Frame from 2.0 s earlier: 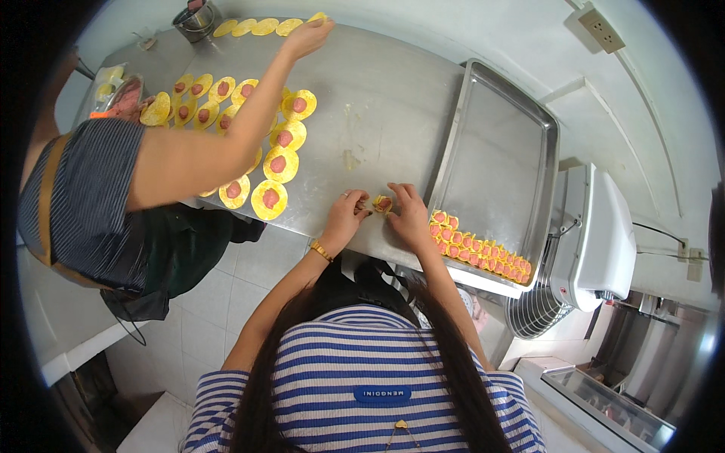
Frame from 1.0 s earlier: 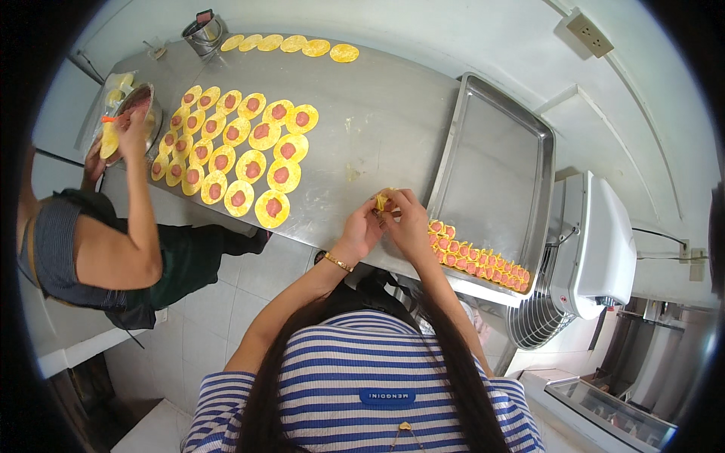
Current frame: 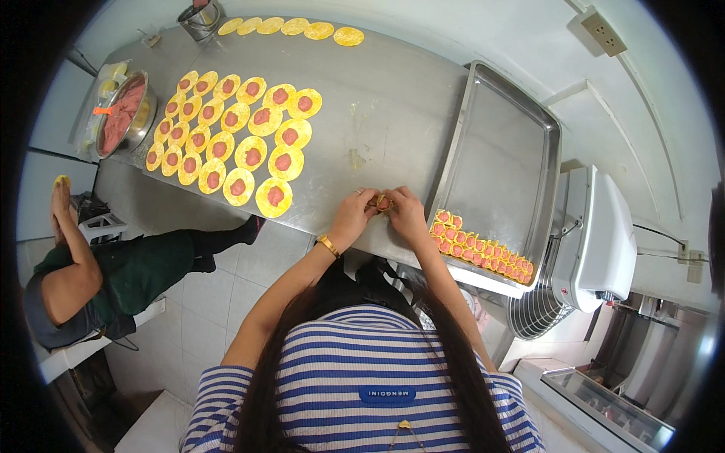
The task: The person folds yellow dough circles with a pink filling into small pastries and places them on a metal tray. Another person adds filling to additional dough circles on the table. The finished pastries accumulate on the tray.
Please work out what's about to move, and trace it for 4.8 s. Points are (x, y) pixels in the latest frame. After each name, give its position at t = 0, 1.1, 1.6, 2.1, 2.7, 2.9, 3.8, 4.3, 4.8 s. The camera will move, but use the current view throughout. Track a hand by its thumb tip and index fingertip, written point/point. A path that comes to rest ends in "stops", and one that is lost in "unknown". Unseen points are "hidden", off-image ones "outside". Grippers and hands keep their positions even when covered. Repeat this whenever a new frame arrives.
yellow dough pastry with pink filling: (383, 203) (465, 222) stops
yellow dough pastry with pink filling: (305, 103) (305, 103) (305, 103) (305, 103) (305, 103) (308, 104) (381, 188) (382, 197) (383, 187)
left hand: (373, 207)/(376, 195) (351, 211)/(352, 200) (351, 212)/(351, 203) (304, 141)/(302, 140) (293, 109)/(288, 110) (295, 111)/(288, 113) (358, 184)/(367, 178) (366, 202)/(373, 190) (369, 195)/(367, 191)
right hand: (392, 206)/(385, 192) (461, 225)/(463, 213) (468, 226)/(462, 216) (474, 226)/(469, 210) (469, 227)/(465, 209) (460, 223)/(457, 207) (390, 186)/(386, 184) (389, 206)/(390, 195) (393, 200)/(393, 191)

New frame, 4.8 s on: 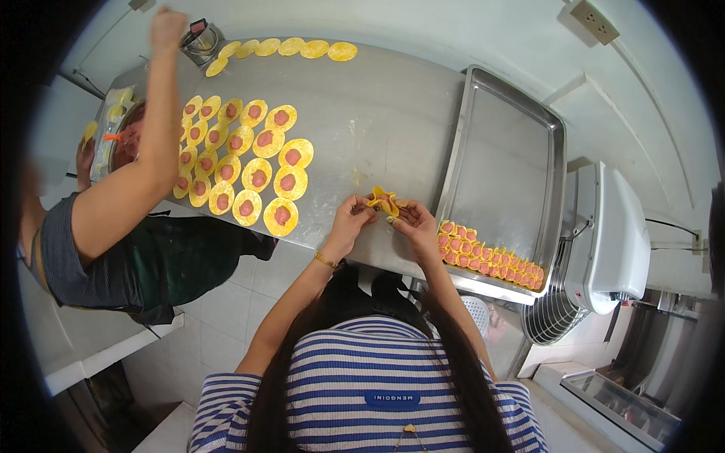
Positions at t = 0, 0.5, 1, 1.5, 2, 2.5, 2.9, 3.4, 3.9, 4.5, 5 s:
yellow dough pastry with pink filling: (383, 203) (385, 214) (390, 223) (391, 224) (392, 222) (391, 222) (395, 221) (393, 217) (390, 219) (492, 227) (480, 237)
yellow dough pastry with pink filling: (281, 118) (281, 118) (281, 118) (281, 118) (281, 118) (281, 118) (281, 118) (281, 118) (281, 118) (280, 116) (308, 105)
left hand: (373, 209)/(371, 206) (376, 218)/(372, 215) (387, 232)/(383, 217) (386, 232)/(379, 221) (390, 229)/(384, 219) (390, 227)/(385, 217) (389, 227)/(389, 214) (387, 223)/(387, 209) (280, 143)/(277, 142) (268, 115)/(264, 116) (292, 102)/(301, 103)
right hand: (396, 214)/(396, 204) (394, 224)/(395, 209) (400, 222)/(396, 213) (400, 224)/(395, 214) (401, 225)/(396, 217) (400, 227)/(395, 213) (400, 225)/(398, 210) (404, 221)/(398, 202) (401, 225)/(389, 211) (489, 233)/(492, 218) (479, 242)/(476, 230)

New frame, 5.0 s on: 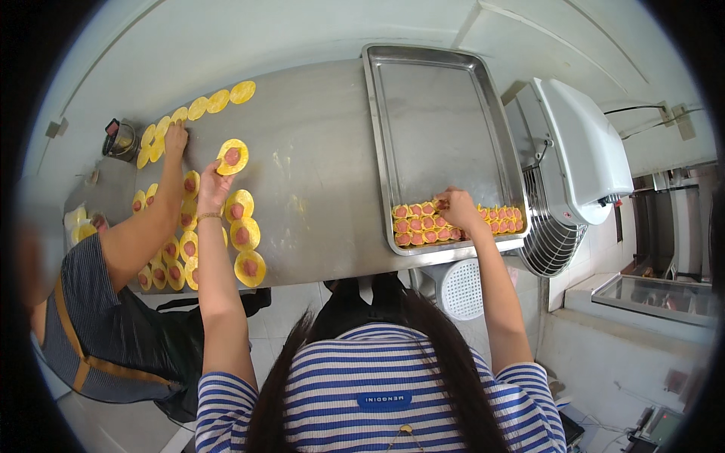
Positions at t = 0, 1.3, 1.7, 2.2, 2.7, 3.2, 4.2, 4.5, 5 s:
yellow dough pastry with pink filling: (232, 156) (333, 217) (335, 219) (333, 223) (330, 218) (328, 213) (343, 230) stops
left hand: (217, 161)/(226, 157) (311, 217)/(322, 210) (323, 219)/(330, 210) (322, 230)/(326, 219) (320, 224)/(322, 219) (322, 225)/(317, 216) (347, 237)/(337, 229) stops
right hand: (443, 209)/(436, 200) (428, 189)/(421, 179) (353, 206)/(350, 206) (347, 225)/(343, 215) (344, 216)/(342, 209) (348, 217)/(346, 204) (353, 226)/(346, 220) stops

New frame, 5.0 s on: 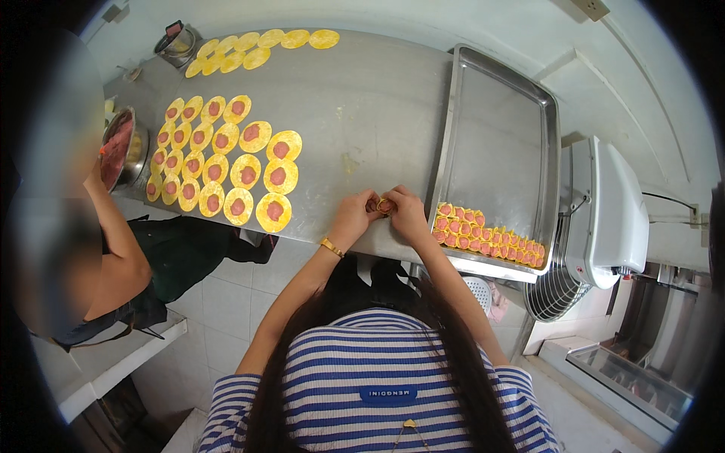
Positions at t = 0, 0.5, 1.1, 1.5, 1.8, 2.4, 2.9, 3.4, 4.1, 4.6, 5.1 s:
yellow dough pastry with pink filling: (384, 205) (385, 202) (384, 203) (385, 206) (383, 206) (398, 206) (500, 217) (489, 212) (485, 222) stops
yellow dough pastry with pink filling: (238, 108) (238, 108) (238, 108) (238, 108) (238, 108) (238, 108) (241, 110) (230, 96) (288, 121) (344, 160) (367, 183)
left hand: (379, 213)/(375, 202) (381, 211)/(376, 201) (379, 210)/(379, 197) (373, 211)/(373, 194) (374, 211)/(375, 197) (247, 142)/(246, 141) (228, 120)/(224, 123) (216, 100)/(222, 97) (265, 124)/(273, 120) (320, 161)/(330, 157) (344, 178)/(355, 173)
right hand: (392, 209)/(384, 197) (393, 205)/(386, 192) (393, 206)/(387, 194) (401, 208)/(395, 190) (392, 209)/(385, 193) (400, 213)/(394, 197) (492, 224)/(498, 208) (486, 217)/(486, 204) (485, 223)/(479, 215) (488, 220)/(478, 213) (492, 219)/(478, 204)

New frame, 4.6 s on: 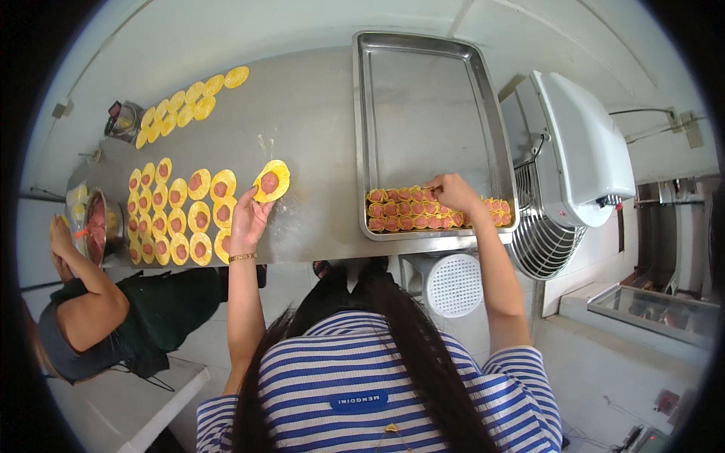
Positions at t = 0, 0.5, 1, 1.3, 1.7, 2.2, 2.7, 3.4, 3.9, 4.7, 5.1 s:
yellow dough pastry with pink filling: (271, 181) (291, 196) (295, 195) (307, 195) (304, 210) (305, 213) (301, 206) (304, 204) (305, 213) (312, 216) (313, 213)
left hand: (252, 189)/(262, 183) (276, 197)/(287, 189) (286, 193)/(297, 181) (297, 194)/(309, 183) (293, 212)/(299, 207) (306, 215)/(309, 205) (303, 207)/(306, 202) (307, 216)/(304, 209) (315, 223)/(308, 207) (319, 221)/(313, 210) (326, 220)/(318, 214)
right hand: (436, 192)/(424, 189) (440, 190)/(420, 180) (442, 190)/(431, 181) (347, 178)/(339, 185) (333, 199)/(330, 199) (325, 212)/(323, 202) (323, 203)/(322, 193) (329, 208)/(324, 192) (332, 210)/(318, 197) (338, 218)/(327, 208) (338, 209)/(329, 201)

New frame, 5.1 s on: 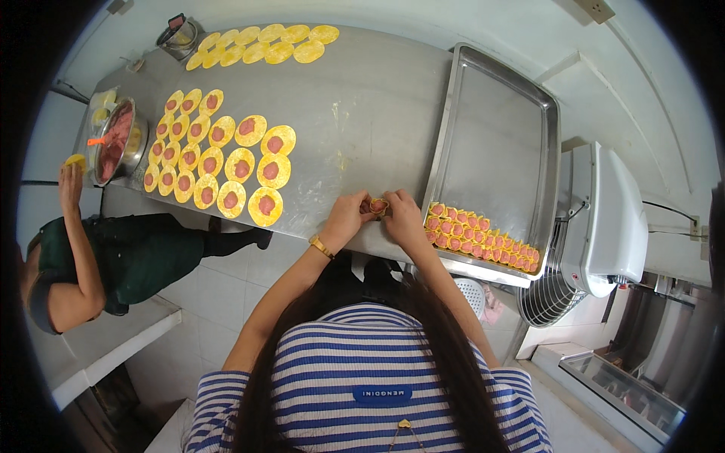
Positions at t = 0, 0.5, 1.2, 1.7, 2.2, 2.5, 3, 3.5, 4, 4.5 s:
yellow dough pastry with pink filling: (377, 206) (377, 203) (379, 198) (379, 198) (372, 201) (367, 205) (500, 207) (489, 221) (487, 224) (477, 220)
left hand: (375, 213)/(369, 204) (378, 211)/(372, 201) (377, 204)/(375, 193) (372, 206)/(372, 192) (365, 198)/(371, 197) (360, 194)/(372, 193) (358, 191)/(375, 196) (351, 190)/(377, 201) (354, 196)/(376, 205) (334, 203)/(354, 208)
right hand: (391, 207)/(384, 195) (386, 207)/(382, 192) (387, 205)/(384, 189) (388, 207)/(384, 188) (378, 206)/(372, 192) (373, 209)/(368, 192) (494, 211)/(499, 202) (488, 226)/(486, 217) (491, 226)/(483, 218) (481, 220)/(477, 214)

